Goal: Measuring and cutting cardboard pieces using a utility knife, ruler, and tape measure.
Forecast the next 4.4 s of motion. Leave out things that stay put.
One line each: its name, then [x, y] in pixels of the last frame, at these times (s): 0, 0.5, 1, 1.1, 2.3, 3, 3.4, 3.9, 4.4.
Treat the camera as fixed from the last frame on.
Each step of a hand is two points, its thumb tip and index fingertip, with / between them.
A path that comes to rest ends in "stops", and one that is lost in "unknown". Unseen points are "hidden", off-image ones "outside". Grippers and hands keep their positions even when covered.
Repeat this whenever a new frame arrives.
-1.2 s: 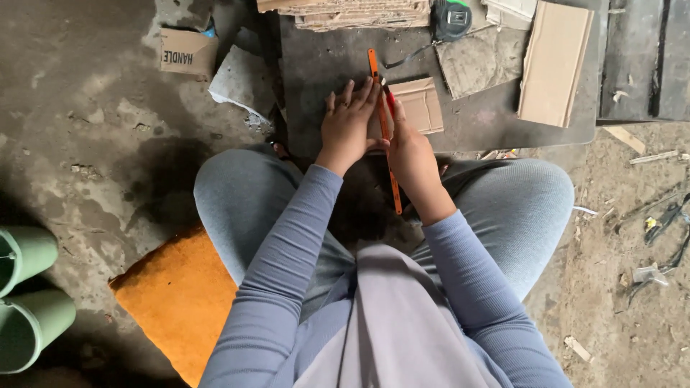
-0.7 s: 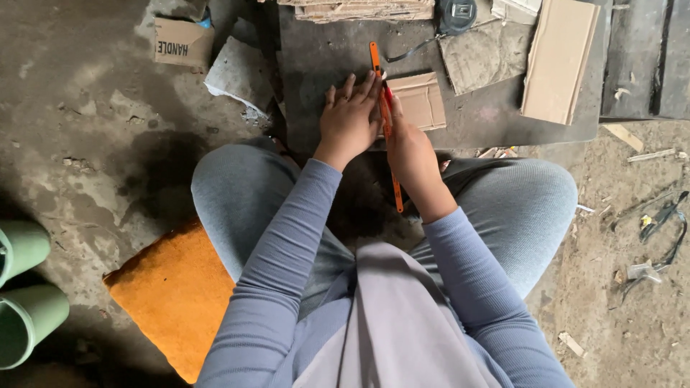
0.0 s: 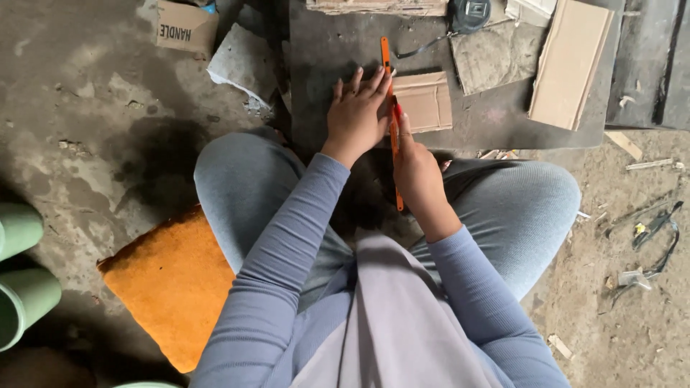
orange hacksaw blade ruler: [392, 124] [393, 123] [393, 122] [394, 122] [393, 122] [391, 126] [337, 106] [282, 100] [264, 99]
red utility knife: [398, 114] [400, 128] [426, 125] [414, 99] [406, 161] [423, 118] [422, 133] [418, 149] [345, 159]
small brown cardboard piece: [424, 102] [424, 102] [424, 102] [424, 102] [424, 102] [424, 102] [424, 102] [434, 119] [358, 120]
left hand: [391, 114]/[390, 74] [392, 116]/[388, 72] [393, 118]/[389, 71] [392, 117]/[388, 71] [392, 116]/[390, 71] [401, 157]/[408, 145] [334, 121]/[351, 120] [278, 115]/[297, 103] [264, 112]/[285, 100]
right hand: [405, 154]/[403, 112] [408, 169]/[404, 127] [434, 151]/[425, 113] [423, 130]/[416, 89] [417, 200]/[414, 157] [408, 151]/[431, 127] [428, 151]/[434, 136] [429, 152]/[427, 146] [371, 148]/[348, 144]

